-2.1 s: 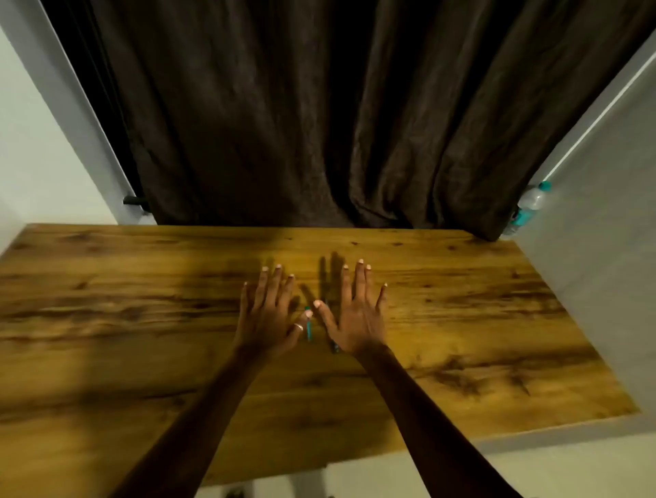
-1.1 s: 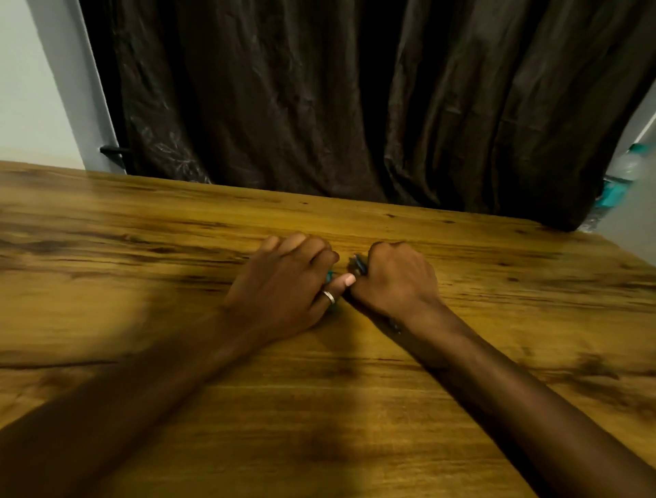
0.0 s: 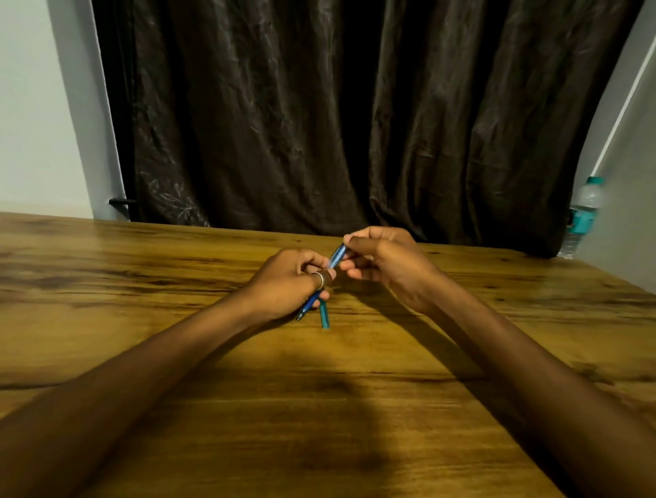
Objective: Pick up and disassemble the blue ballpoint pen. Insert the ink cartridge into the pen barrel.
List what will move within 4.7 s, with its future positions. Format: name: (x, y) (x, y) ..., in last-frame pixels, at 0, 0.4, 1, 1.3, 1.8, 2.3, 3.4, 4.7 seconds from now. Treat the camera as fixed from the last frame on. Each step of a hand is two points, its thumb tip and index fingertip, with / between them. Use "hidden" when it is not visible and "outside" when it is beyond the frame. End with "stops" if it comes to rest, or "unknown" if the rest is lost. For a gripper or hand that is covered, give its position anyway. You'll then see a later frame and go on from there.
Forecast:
blue pen: (323, 280) (311, 274) (304, 280) (302, 275) (302, 275) (309, 280) (303, 278) (299, 294)
teal refill tube: (324, 313) (324, 313) (324, 313) (324, 313) (324, 313) (324, 313) (324, 313) (315, 299)
small translucent blue pen cap: (344, 245) (346, 259) (352, 264) hidden hidden hidden (351, 297) (351, 297)
tiny white pen plug: hidden hidden (340, 267) (332, 258) (333, 259) (345, 264) (358, 296) (360, 309)
left hand: (332, 270)/(339, 265) (324, 266)/(334, 260) (319, 272)/(323, 266) (313, 263)/(315, 252) (314, 265)/(316, 255) (323, 271)/(329, 264) (316, 270)/(318, 261) (325, 299)/(310, 298)
right hand: (346, 241)/(342, 247) (348, 259)/(341, 261) (357, 265)/(348, 263) (357, 274)/(351, 278) (351, 277)/(352, 283) (349, 261)/(342, 266) (365, 291)/(362, 296) (360, 261)/(375, 278)

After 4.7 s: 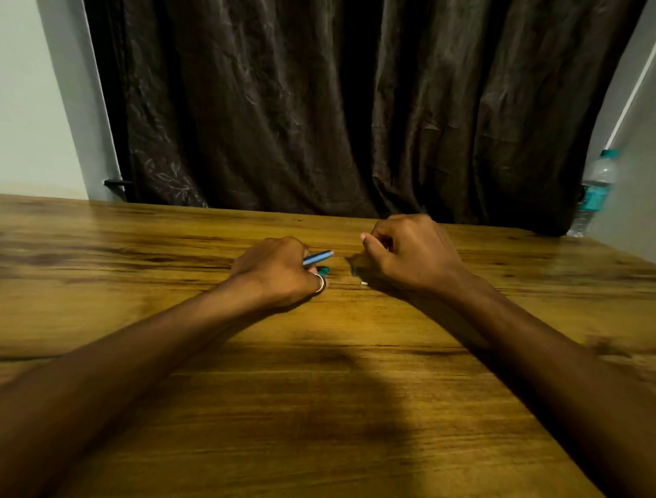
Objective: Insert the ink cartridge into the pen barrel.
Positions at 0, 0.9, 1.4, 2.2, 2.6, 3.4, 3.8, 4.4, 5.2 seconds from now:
blue pen: (299, 265) (296, 252) (301, 243) (266, 222) (267, 223) (284, 226) (290, 219) (288, 208) (287, 218)
teal refill tube: (317, 274) (322, 259) (325, 248) (285, 228) (286, 229) (306, 232) (315, 226) (311, 221) (315, 228)
small teal tube cap: (325, 271) (337, 255) (344, 244) (324, 269) stops
left hand: (327, 274)/(311, 274) (320, 257)/(321, 254) (323, 246)/(326, 241) (284, 223)/(282, 220) (284, 225)/(283, 221) (305, 224)/(306, 222) (311, 221)/(319, 214) (311, 212)/(302, 193) (312, 224)/(312, 218)
right hand: (363, 234)/(379, 252) (364, 236)/(359, 234) (347, 239)/(342, 244) (317, 269)/(323, 261) (323, 271)/(319, 263) (334, 240)/(328, 237) (331, 239)/(326, 231) (333, 238)/(327, 229) (346, 230)/(349, 220)

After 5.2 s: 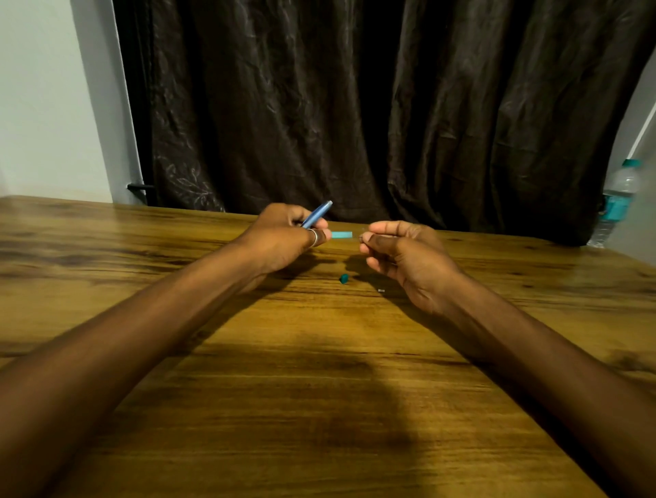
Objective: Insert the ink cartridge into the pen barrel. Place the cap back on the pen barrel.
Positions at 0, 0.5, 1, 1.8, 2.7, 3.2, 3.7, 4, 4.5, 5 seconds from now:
blue pen: (306, 224) (286, 214) (287, 248) (295, 238) (288, 258) (292, 261) (295, 264) (299, 265) (298, 266) (287, 246)
teal refill tube: (334, 235) (312, 223) (308, 268) (303, 277) stops
thin dark refill: (357, 236) hidden hidden (357, 233) (351, 235) (349, 240) (348, 242) (344, 247) hidden hidden
left hand: (331, 231)/(330, 225) (305, 216)/(305, 213) (309, 258)/(301, 262) (314, 233)/(322, 235) (316, 251)/(334, 242) (321, 255)/(339, 245) (328, 258)/(343, 244) (331, 261)/(345, 243) (332, 261)/(345, 243) (319, 253)/(314, 256)
right hand: (364, 237)/(367, 227) (379, 233)/(381, 224) (381, 234)/(382, 223) (381, 233)/(382, 222) (372, 228)/(373, 218) (363, 231)/(367, 222) (356, 237)/(359, 226) (351, 243)/(354, 231) (345, 246)/(349, 238) (359, 239)/(357, 234)

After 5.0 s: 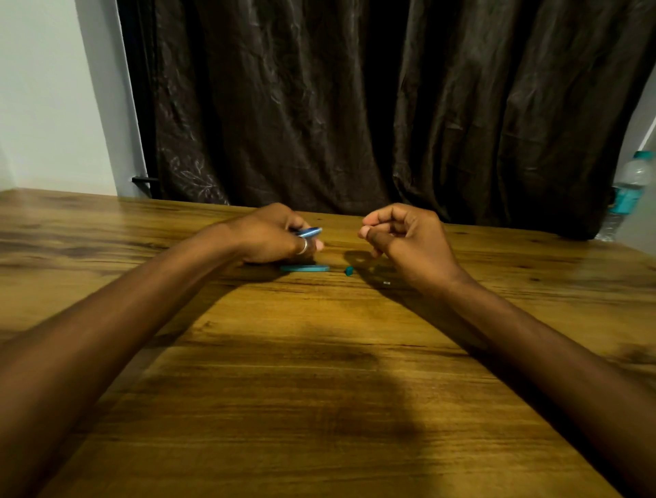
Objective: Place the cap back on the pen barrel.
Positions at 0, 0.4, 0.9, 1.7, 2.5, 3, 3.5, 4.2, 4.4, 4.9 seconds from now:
blue pen: (292, 238) (282, 251) (278, 245) (277, 223) (298, 227) (303, 229) (315, 236) (304, 237) (306, 240) (309, 236)
teal refill tube: (306, 268) (308, 268) (309, 269) (312, 237) (338, 236) (340, 239) (340, 238) (321, 269) stops
small teal tube cap: (348, 271) (348, 271) (348, 271) hidden (361, 228) (359, 233) (357, 233) (340, 265) stops
tiny white pen plug: (386, 282) (386, 282) (386, 282) (386, 282) (386, 282) (386, 282) (386, 282) (386, 282) (386, 283) (382, 251)
left hand: (324, 245)/(320, 248) (303, 265)/(303, 264) (299, 271)/(304, 263) (305, 242)/(307, 237) (328, 245)/(333, 237) (330, 244)/(335, 240) (335, 241)/(330, 233) (337, 233)/(313, 248) (339, 237)/(315, 250) (340, 236)/(328, 230)
right hand: (365, 231)/(363, 226) (369, 228)/(368, 227) (370, 230)/(367, 229) (351, 270)/(338, 267) (363, 229)/(370, 215) (362, 236)/(367, 221) (373, 222)/(378, 215) (388, 262)/(386, 265) (387, 280)/(385, 281) (383, 250)/(378, 252)

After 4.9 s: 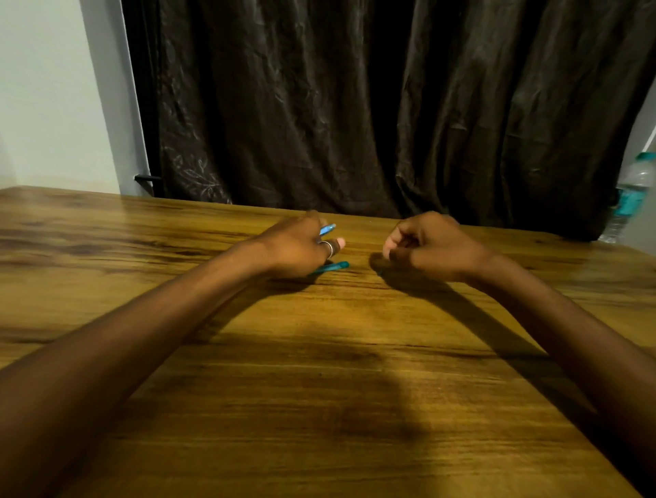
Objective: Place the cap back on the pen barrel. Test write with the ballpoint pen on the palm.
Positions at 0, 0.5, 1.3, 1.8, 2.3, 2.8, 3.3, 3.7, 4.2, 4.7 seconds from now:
blue pen: (313, 235) (328, 238) (327, 241) (326, 241) (324, 245) (327, 244) (329, 242) (327, 246) (325, 250) (321, 252)
tiny white pen plug: (387, 251) (383, 215) (378, 217) (374, 221) (373, 228) (375, 227) (376, 223) (374, 230) (372, 238) (369, 241)
left hand: (345, 235)/(332, 230) (359, 224)/(370, 219) (344, 241)/(354, 224) (345, 244)/(354, 224) (344, 248)/(354, 232) (346, 247)/(356, 232) (346, 244)/(355, 228) (346, 249)/(356, 233) (342, 254)/(352, 237) (338, 256)/(350, 239)
right hand: (387, 250)/(382, 252) (386, 220)/(383, 210) (381, 220)/(387, 201) (380, 223)/(385, 205) (378, 230)/(382, 212) (379, 228)/(383, 208) (380, 225)/(388, 206) (380, 233)/(387, 214) (378, 240)/(387, 219) (374, 245)/(379, 223)

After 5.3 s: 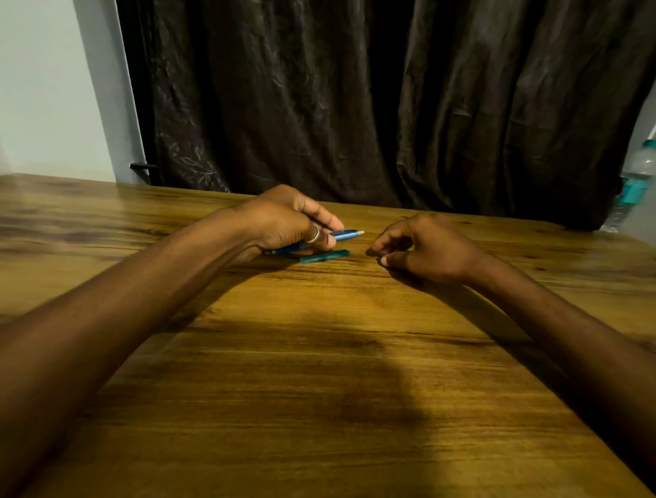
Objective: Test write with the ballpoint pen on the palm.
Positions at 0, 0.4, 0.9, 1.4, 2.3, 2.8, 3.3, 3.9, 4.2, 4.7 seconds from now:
blue pen: (316, 242) (317, 241) (320, 235) (322, 235) (326, 235) (373, 218) (377, 201) (401, 216) stops
small translucent blue pen cap: (379, 260) (379, 231) (375, 218) (372, 218) (370, 219) (402, 180) (398, 149) (425, 164) stops
tiny white pen plug: (361, 232) (363, 230) (367, 220) hidden hidden hidden hidden hidden hidden hidden
left hand: (331, 245)/(343, 229) (333, 244)/(345, 228) (338, 237)/(348, 222) (338, 238)/(348, 222) (344, 236)/(354, 220) (359, 230)/(366, 235) (368, 209)/(376, 232) (342, 166)/(384, 254) (342, 167)/(389, 257) (351, 172)/(394, 264)
right hand: (381, 260)/(371, 254) (385, 233)/(380, 227) (379, 223)/(376, 212) (376, 225)/(373, 214) (370, 223)/(368, 214) (406, 177)/(398, 178) (403, 147)/(381, 160) (424, 159)/(417, 183) stops

